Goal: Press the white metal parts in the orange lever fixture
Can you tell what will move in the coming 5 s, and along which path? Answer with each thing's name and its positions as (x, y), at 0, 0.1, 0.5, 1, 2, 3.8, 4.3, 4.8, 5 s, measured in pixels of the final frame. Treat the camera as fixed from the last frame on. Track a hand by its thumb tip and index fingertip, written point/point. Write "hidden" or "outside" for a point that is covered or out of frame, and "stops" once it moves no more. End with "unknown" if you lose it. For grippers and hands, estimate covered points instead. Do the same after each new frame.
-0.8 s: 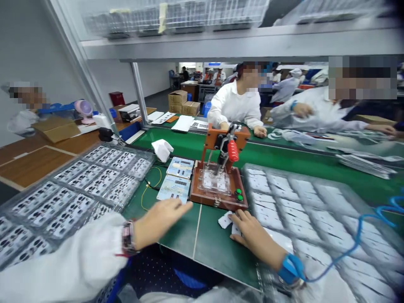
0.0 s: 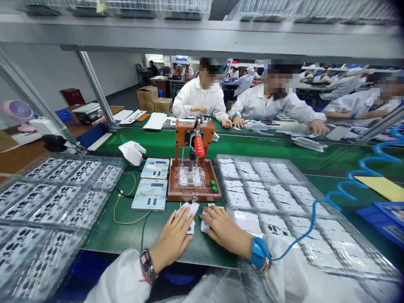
white metal plate: (184, 177) (184, 177) (184, 177) (184, 177) (184, 177) (240, 155) (243, 158) (245, 158) (243, 161)
white metal plate: (196, 177) (196, 177) (196, 177) (196, 177) (196, 177) (242, 156) (244, 159) (248, 155) (247, 160)
white metal plate: (186, 209) (186, 208) (179, 218) (181, 208) (185, 215) stops
white metal plate: (193, 210) (193, 208) (190, 210) (186, 211) (192, 218) stops
white metal plate with black patches: hidden hidden (196, 234) (192, 224) (196, 227) stops
left hand: (190, 234)/(196, 215) (190, 233)/(195, 214) (198, 250)/(196, 214) (189, 239)/(191, 216) (191, 231)/(193, 217) unknown
right hand: (206, 227)/(201, 217) (206, 230)/(200, 217) (202, 240)/(194, 224) (206, 182)/(202, 174) (212, 132)/(208, 142) (238, 153)/(234, 156) (243, 149)/(239, 151) (241, 154)/(244, 154) (239, 158)/(246, 158)

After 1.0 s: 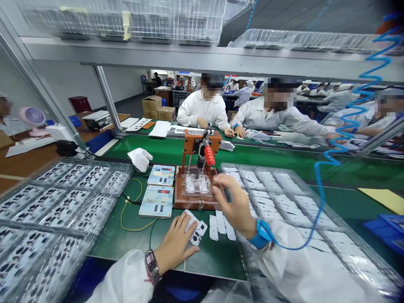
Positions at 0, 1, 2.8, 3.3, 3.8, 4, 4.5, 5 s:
white metal plate: (190, 183) (190, 183) (245, 164) (247, 167) (249, 167) (247, 170) hidden hidden
white metal plate: (203, 184) (203, 184) (247, 165) (248, 168) (252, 165) (251, 169) stops
white metal plate: (192, 220) (199, 227) stops
left hand: (196, 249)/(198, 224) (198, 240)/(200, 225) unknown
right hand: (216, 189)/(212, 181) (220, 142)/(216, 151) (243, 162)/(239, 165) (247, 159)/(243, 160) (245, 163)/(248, 164) (243, 168)/(250, 167) (245, 162)/(245, 161) (245, 169)/(245, 168)

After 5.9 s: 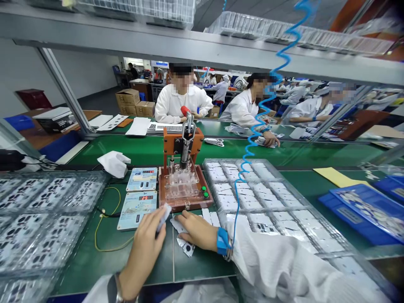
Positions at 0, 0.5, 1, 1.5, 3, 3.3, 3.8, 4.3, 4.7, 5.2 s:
red-handled fixture lever: (184, 110) (184, 110) (184, 110) (184, 110) (193, 106) (190, 149) (190, 157) stops
white metal plate: (163, 216) (174, 185) stops
white metal plate: (178, 226) (193, 199) (193, 188) (193, 186) (188, 185) stops
left hand: (161, 221)/(168, 207) (178, 187)/(179, 183) (178, 193)/(178, 179) (178, 193)/(180, 181) (147, 211)/(146, 189) (149, 216)/(150, 186) (144, 215)/(146, 185) unknown
right hand: (180, 235)/(176, 223) (198, 206)/(193, 200) (190, 184)/(189, 178) (189, 198)/(184, 179) (186, 88)/(178, 86) (192, 155)/(177, 155) (218, 161)/(209, 149) (225, 165)/(224, 162) stops

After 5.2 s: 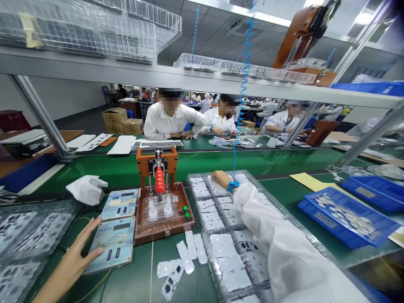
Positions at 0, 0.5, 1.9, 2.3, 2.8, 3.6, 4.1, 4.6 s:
red-handled fixture lever: (160, 181) (160, 181) (160, 181) (160, 181) (160, 181) (160, 181) (160, 181) (160, 152)
left hand: (102, 239)/(102, 217) (100, 251)/(103, 231) (57, 260)/(67, 243) (58, 268)/(62, 250) unknown
right hand: (209, 180)/(210, 178) (210, 180)/(210, 178) (193, 180)/(192, 181) (209, 175)/(205, 175) (215, 209)/(209, 210) (215, 208)/(203, 206) (194, 198)/(190, 182) (155, 149)/(155, 133)

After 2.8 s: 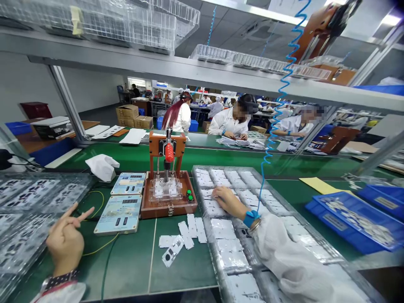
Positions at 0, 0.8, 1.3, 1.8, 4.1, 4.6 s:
red-handled fixture lever: (169, 152) (169, 152) (169, 152) (172, 127) (169, 116) (169, 116)
white metal plate: (158, 189) (158, 189) (158, 189) (158, 189) (235, 174) (232, 175)
white metal plate: (173, 188) (173, 188) (173, 188) (173, 188) (238, 173) (234, 175)
white metal plate with black patches: (173, 251) (173, 251) (173, 251) (174, 249) (174, 245) (175, 243)
right hand: (217, 197)/(211, 198) (217, 197)/(206, 194) (199, 178)/(196, 162) (169, 121)/(169, 110) (231, 176)/(236, 177) (228, 175)/(231, 174)

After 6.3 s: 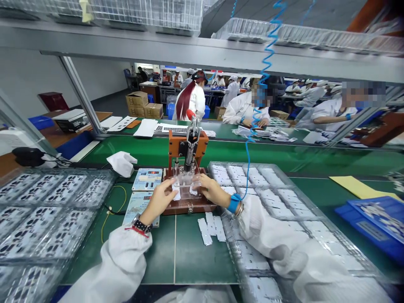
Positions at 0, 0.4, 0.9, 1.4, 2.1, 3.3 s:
red-handled fixture lever: (190, 114) (190, 114) (190, 114) (190, 114) (194, 110) (195, 159)
left hand: (177, 189)/(178, 179) (177, 189)/(181, 180) (179, 193)/(182, 181) (182, 195)/(183, 182) (178, 193)/(182, 182) (147, 215)/(150, 183)
right hand: (198, 186)/(191, 191) (192, 195)/(190, 182) (193, 194)/(189, 184) (199, 180)/(195, 176) (181, 94)/(181, 88) (240, 164)/(232, 163)

